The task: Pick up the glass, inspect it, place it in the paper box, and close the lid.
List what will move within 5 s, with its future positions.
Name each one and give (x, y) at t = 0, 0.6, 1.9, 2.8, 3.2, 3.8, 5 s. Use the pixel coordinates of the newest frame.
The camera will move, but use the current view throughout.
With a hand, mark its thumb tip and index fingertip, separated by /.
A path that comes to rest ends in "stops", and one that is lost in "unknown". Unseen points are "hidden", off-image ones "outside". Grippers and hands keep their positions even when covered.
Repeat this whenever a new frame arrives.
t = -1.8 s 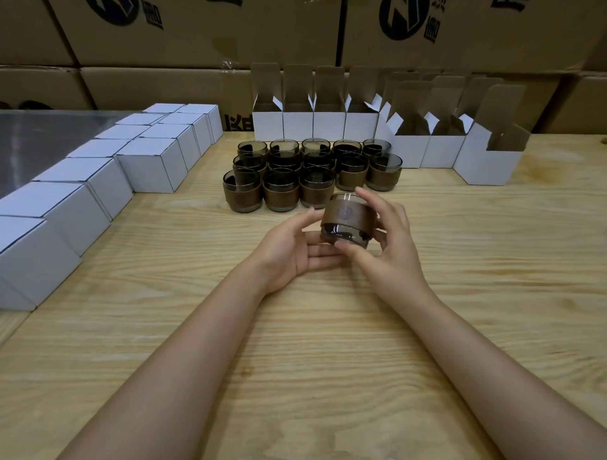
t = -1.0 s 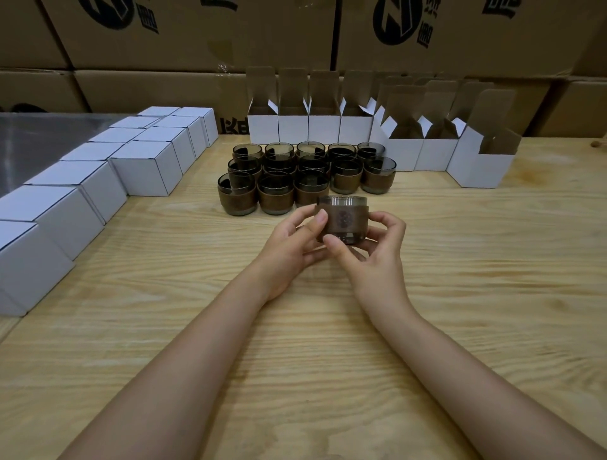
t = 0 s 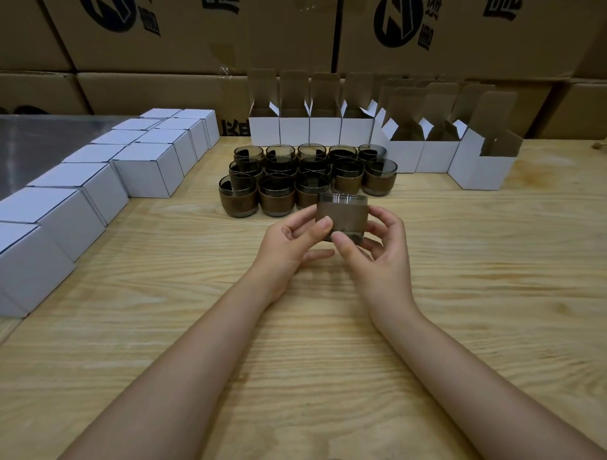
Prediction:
smoked glass cup with brown sleeve: (341, 217) (335, 213) (334, 214) (343, 224) (340, 223) (341, 225) (336, 239)
left hand: (328, 225)/(324, 208) (328, 219)/(332, 214) (332, 237)/(319, 198) (345, 263)/(333, 203) (347, 257)/(330, 201) (338, 241)/(331, 206) (333, 261)/(329, 216)
right hand: (332, 235)/(367, 205) (354, 225)/(346, 216) (360, 218)/(358, 208) (365, 217)/(326, 218) (359, 219)/(356, 209) (354, 223)/(338, 214) (364, 220)/(344, 215)

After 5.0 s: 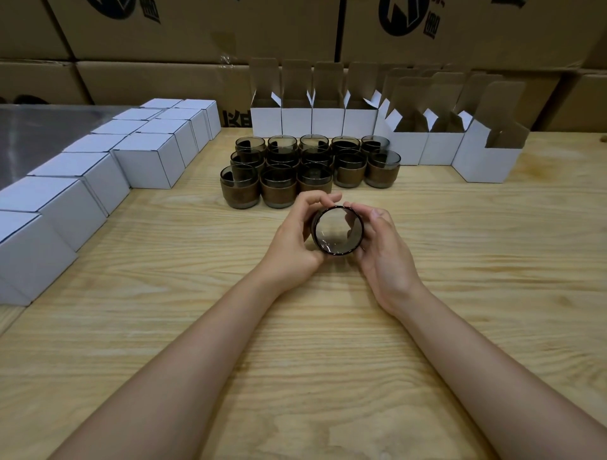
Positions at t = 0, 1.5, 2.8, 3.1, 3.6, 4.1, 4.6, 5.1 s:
smoked glass cup with brown sleeve: (338, 230) (317, 227) (301, 215) (297, 211) stops
small white paper box: (489, 152) (489, 152) (390, 219) (374, 224) (378, 232) (377, 240) (376, 249) (379, 247)
left hand: (335, 253)/(331, 207) (324, 250)/(307, 202) (307, 233)/(279, 168) (318, 225)/(351, 178) (362, 211)/(370, 191) (358, 208)/(356, 209) (346, 198)/(334, 190) (329, 216)/(348, 194)
right hand: (366, 211)/(346, 206) (420, 177)/(437, 152) (359, 201)/(371, 205) (340, 219)/(348, 209) (414, 176)/(404, 181) (425, 210)/(404, 201) (409, 204)/(407, 202) (414, 208)/(407, 190)

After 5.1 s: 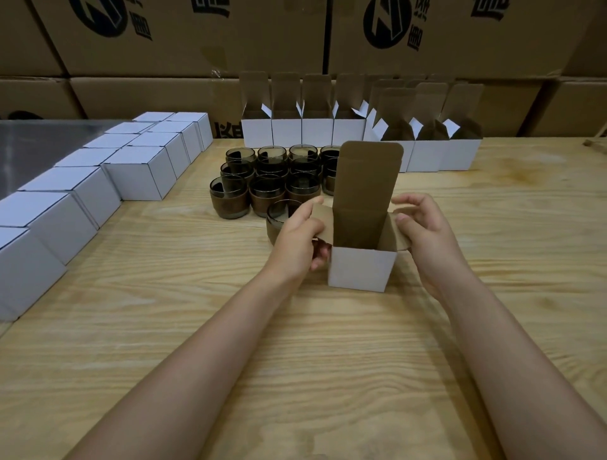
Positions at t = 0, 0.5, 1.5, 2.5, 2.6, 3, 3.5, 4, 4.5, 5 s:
smoked glass cup with brown sleeve: (284, 221) (284, 221) (289, 224) (364, 222) (364, 230) (363, 239) (360, 239) (360, 239) hidden hidden
left hand: (315, 225)/(333, 203) (319, 226)/(332, 227) (291, 219)/(291, 206) (348, 221)/(352, 219) (348, 230)/(348, 232) (356, 237)/(345, 242) (321, 219)/(324, 205) (335, 220)/(334, 207) (335, 219)/(336, 205) (332, 214)/(346, 212)
right hand: (398, 215)/(390, 198) (391, 219)/(376, 182) (398, 221)/(379, 190) (387, 217)/(371, 190) (386, 218)/(372, 190) (389, 220)/(372, 189) (389, 220)/(372, 189) (415, 189)/(396, 171) (359, 216)/(366, 180) (401, 193)/(365, 216)

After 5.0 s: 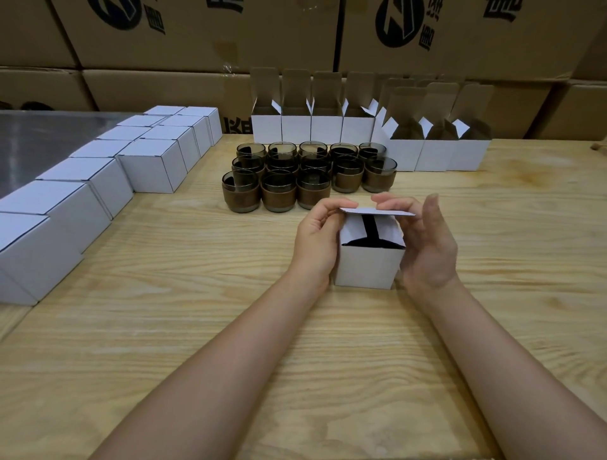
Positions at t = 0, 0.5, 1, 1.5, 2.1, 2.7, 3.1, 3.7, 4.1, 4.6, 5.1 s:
small white paper box: (370, 250) (352, 250) (352, 249) (353, 248) (353, 247) (301, 237) (141, 207) (140, 183) stops
smoked glass cup with brown sleeve: (313, 189) (313, 189) (313, 189) (313, 189) (313, 189) (313, 189) (313, 189) (313, 189) (313, 189) (335, 212) (340, 238)
left hand: (344, 209)/(360, 207) (325, 207)/(348, 219) (319, 202)/(342, 200) (343, 224)/(343, 203) (340, 215)/(348, 203) (329, 249)/(302, 221) (156, 203)/(140, 195) (147, 179)/(126, 150) (317, 196)/(311, 171) (327, 208)/(330, 205) (357, 259)/(329, 205)
right hand: (416, 190)/(378, 211) (349, 251)/(344, 223) (349, 231)/(345, 212) (363, 232)/(341, 223) (366, 244)/(356, 205) (322, 275)/(337, 210) (330, 268)/(324, 233) (329, 268)/(323, 242) (331, 266)/(323, 243) (333, 255)/(338, 223) (336, 265)/(345, 222)

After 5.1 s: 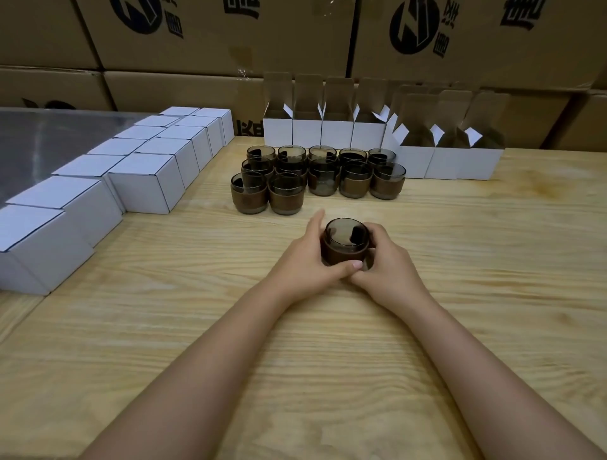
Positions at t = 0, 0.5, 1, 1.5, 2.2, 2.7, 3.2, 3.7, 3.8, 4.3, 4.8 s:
smoked glass cup with brown sleeve: (344, 243) (341, 232) (350, 242) (351, 247) (342, 233) (343, 229) (347, 231) (348, 239) (351, 243) (350, 241) (342, 234)
left hand: (360, 265)/(335, 210) (352, 264)/(338, 211) (350, 265)/(351, 218) (358, 278)/(353, 221) (346, 260)/(339, 209) (340, 256)/(336, 209) (363, 267)/(345, 184) (362, 271)/(345, 206) (364, 272)/(347, 209) (359, 273)/(348, 212) (357, 259)/(348, 216)
right hand: (340, 270)/(351, 227) (343, 268)/(348, 209) (325, 252)/(358, 220) (363, 211)/(362, 226) (334, 254)/(346, 207) (326, 254)/(365, 194) (363, 211)/(353, 224) (371, 204)/(339, 224) (370, 208)/(345, 219) (323, 246)/(344, 215) (344, 240)/(343, 208)

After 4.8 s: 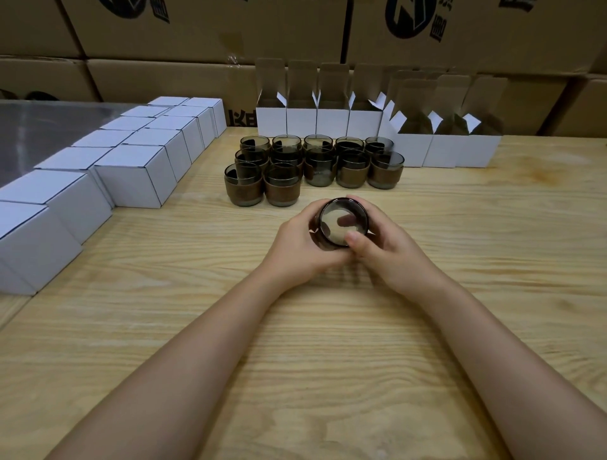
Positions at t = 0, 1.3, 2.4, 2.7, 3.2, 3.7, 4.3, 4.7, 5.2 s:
smoked glass cup with brown sleeve: (341, 224) (346, 224) (329, 201) (337, 209) (333, 198) (333, 204) (329, 197) (331, 201) (341, 199)
left hand: (357, 250)/(348, 205) (350, 249)/(346, 195) (320, 199)/(336, 197) (324, 208)/(340, 204) (327, 194)/(355, 207) (332, 205)/(340, 195) (323, 199)/(343, 199) (330, 204)/(337, 187) (322, 194)/(342, 189)
right hand: (344, 231)/(341, 197) (311, 242)/(351, 191) (322, 233)/(364, 207) (316, 230)/(359, 217) (348, 211)/(329, 215) (324, 229)/(357, 214) (349, 209)/(322, 209) (328, 223)/(348, 207) (357, 210)/(330, 211)

